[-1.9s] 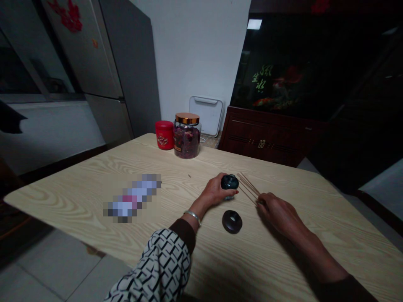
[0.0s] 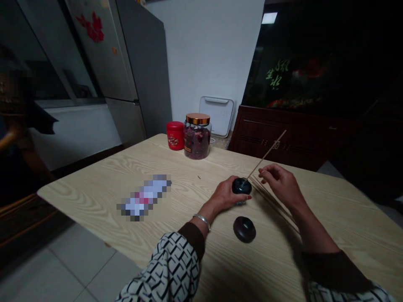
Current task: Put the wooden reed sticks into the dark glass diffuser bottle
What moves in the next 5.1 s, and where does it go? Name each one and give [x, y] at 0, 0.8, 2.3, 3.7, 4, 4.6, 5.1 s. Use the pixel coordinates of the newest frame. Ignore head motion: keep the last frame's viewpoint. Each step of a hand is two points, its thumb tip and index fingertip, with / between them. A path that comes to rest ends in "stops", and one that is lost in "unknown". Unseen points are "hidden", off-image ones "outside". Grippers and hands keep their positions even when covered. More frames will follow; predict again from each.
wooden reed stick: hidden hidden hidden [294, 150] [258, 157] stops
right hand: [262, 171]/[263, 174] [273, 196]/[275, 199] [275, 203]/[274, 201] [276, 162]/[280, 162] [261, 172]/[262, 174] [275, 201]/[273, 201] [288, 173]/[289, 175]

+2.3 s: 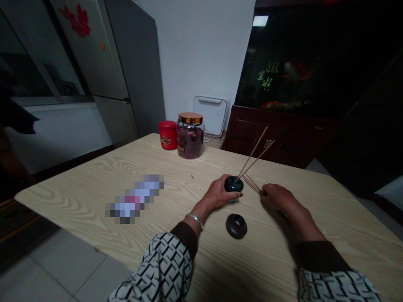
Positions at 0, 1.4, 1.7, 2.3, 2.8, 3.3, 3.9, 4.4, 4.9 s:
wooden reed stick: hidden [281, 148] [248, 155] stops
wooden reed stick: hidden hidden hidden hidden [276, 173] [288, 148] [253, 154] stops
right hand: [266, 199]/[264, 198] [265, 160]/[268, 160] [251, 170]/[252, 172] [265, 198]/[264, 198] [276, 170]/[277, 172] [275, 156]/[278, 158] [259, 186]/[261, 189] [264, 202]/[263, 203] [294, 156]/[299, 158]

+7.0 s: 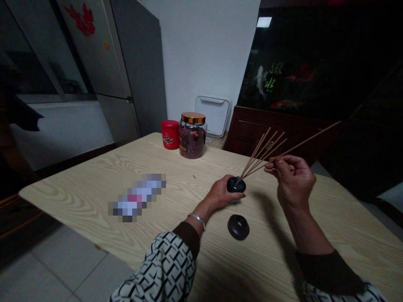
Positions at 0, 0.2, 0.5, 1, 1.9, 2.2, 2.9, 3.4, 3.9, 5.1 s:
dark glass diffuser bottle: [236, 187] [236, 188] [236, 188] [235, 188] [241, 173] [241, 173] [241, 173] [241, 173] [241, 184] [238, 193]
wooden reed stick: [291, 150] [282, 151] [254, 155] [254, 154] hidden hidden hidden hidden hidden hidden
left hand: [245, 197]/[238, 180] [246, 197]/[237, 180] [245, 197]/[238, 181] [244, 197]/[237, 180] [230, 191]/[232, 182] [246, 188]/[242, 151] [249, 186]/[245, 123] [233, 176]/[230, 169] [243, 199]/[232, 173] [246, 205]/[241, 184]
right hand: [277, 157]/[282, 159] [267, 160]/[272, 161] [245, 173]/[247, 170] [240, 186]/[243, 173] [244, 183]/[249, 178] [300, 185]/[293, 148] [400, 196]/[372, 128] [254, 173]/[256, 165] [237, 183]/[241, 173] [239, 244]/[233, 217]

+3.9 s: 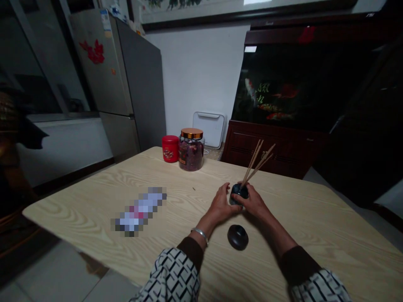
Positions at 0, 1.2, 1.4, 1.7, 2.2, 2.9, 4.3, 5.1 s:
dark glass diffuser bottle: [239, 194] [236, 203] [238, 203] [238, 204] [237, 204] [238, 204] [240, 208] [240, 208]
round dark bottle lid: [237, 237] [238, 236] [254, 224] [243, 183] [241, 190] stops
left hand: [242, 209]/[230, 184] [244, 214]/[239, 194] [244, 215]/[239, 195] [245, 216]/[239, 197] [245, 216]/[239, 196] [245, 216]/[239, 195] [239, 222]/[235, 213] [233, 123]/[234, 177]
right hand: [235, 194]/[239, 184] [239, 254]/[232, 227] [246, 234]/[242, 211] [242, 185]/[248, 179] [240, 195]/[237, 184] [240, 192]/[244, 170] [271, 209]/[264, 225] [387, 125]/[349, 184]

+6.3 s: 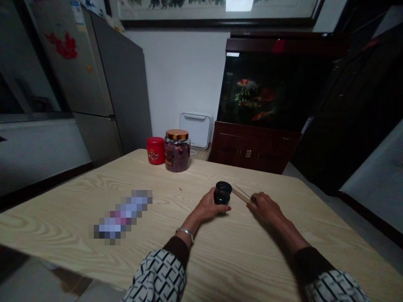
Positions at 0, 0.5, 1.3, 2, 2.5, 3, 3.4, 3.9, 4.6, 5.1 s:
round dark bottle lid: [224, 187] [223, 186] [224, 188] [223, 188] [223, 186] [241, 195] [232, 230] stops
right hand: [249, 201]/[251, 202] [219, 191]/[223, 186] [219, 197]/[219, 179] [224, 202]/[214, 178] [220, 197]/[219, 182] [238, 200]/[240, 189] [231, 238]/[235, 220] [261, 210]/[260, 212] [259, 209]/[260, 211] [245, 170]/[248, 171]

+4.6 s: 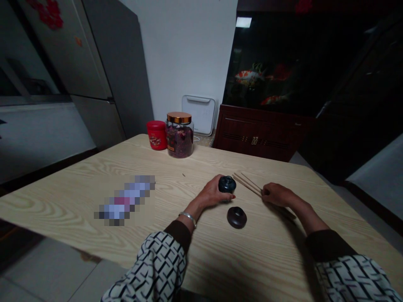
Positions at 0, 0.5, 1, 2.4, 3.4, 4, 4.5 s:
wooden reed stick: hidden [270, 145] [247, 153] [238, 155] stops
wooden reed stick: hidden hidden hidden [269, 183] [243, 157] stops
right hand: [266, 197]/[266, 199] [256, 156]/[260, 157] [237, 167]/[240, 168] [265, 180]/[265, 181] [234, 170]/[236, 170] [258, 192]/[257, 191] [258, 191]/[258, 192]

